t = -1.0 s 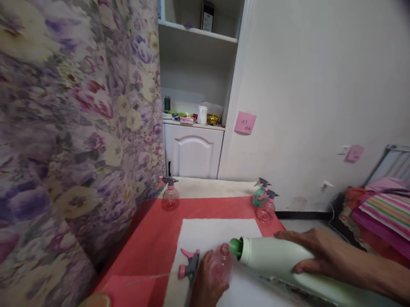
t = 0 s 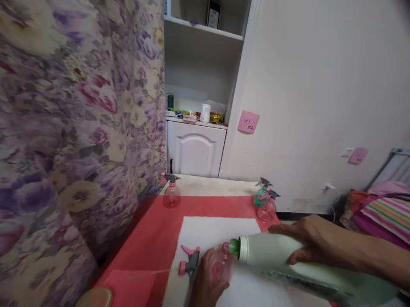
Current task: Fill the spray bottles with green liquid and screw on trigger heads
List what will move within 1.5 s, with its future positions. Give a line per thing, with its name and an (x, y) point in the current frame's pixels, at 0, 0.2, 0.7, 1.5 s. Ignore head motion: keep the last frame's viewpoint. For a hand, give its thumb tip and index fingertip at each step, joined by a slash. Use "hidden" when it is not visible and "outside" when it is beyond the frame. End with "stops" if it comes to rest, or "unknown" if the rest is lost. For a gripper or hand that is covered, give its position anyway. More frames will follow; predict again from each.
right hand: (292, 261)/(272, 230) (289, 258)/(270, 232) (286, 258)/(267, 230) (284, 255)/(266, 227)

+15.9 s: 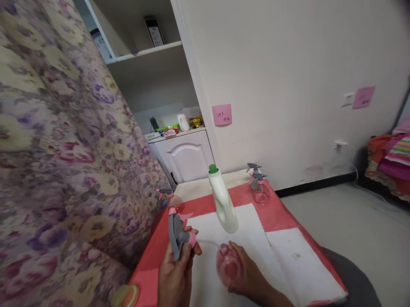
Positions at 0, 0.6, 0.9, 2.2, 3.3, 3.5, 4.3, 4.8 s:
grey and pink trigger head: (178, 233) (211, 239) (215, 238) (222, 239) stops
left hand: (187, 241)/(186, 232) (218, 249)/(214, 238) (221, 248)/(220, 239) (226, 251)/(226, 242) (215, 250)/(218, 241) (220, 238)/(222, 243) stops
right hand: (233, 287)/(231, 243) (233, 288)/(231, 244) (231, 288)/(230, 243) (229, 289)/(230, 243) (225, 255)/(219, 246) stops

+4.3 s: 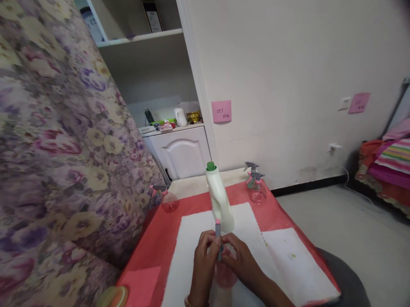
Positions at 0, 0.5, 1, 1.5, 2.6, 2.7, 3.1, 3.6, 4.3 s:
right hand: (222, 256)/(219, 248) (220, 254)/(218, 246) (216, 255)/(216, 252) (218, 257)/(215, 248) (219, 255)/(216, 246) (219, 256)/(217, 246) (216, 257)/(213, 246) (215, 255)/(214, 249) (216, 249)/(217, 249)

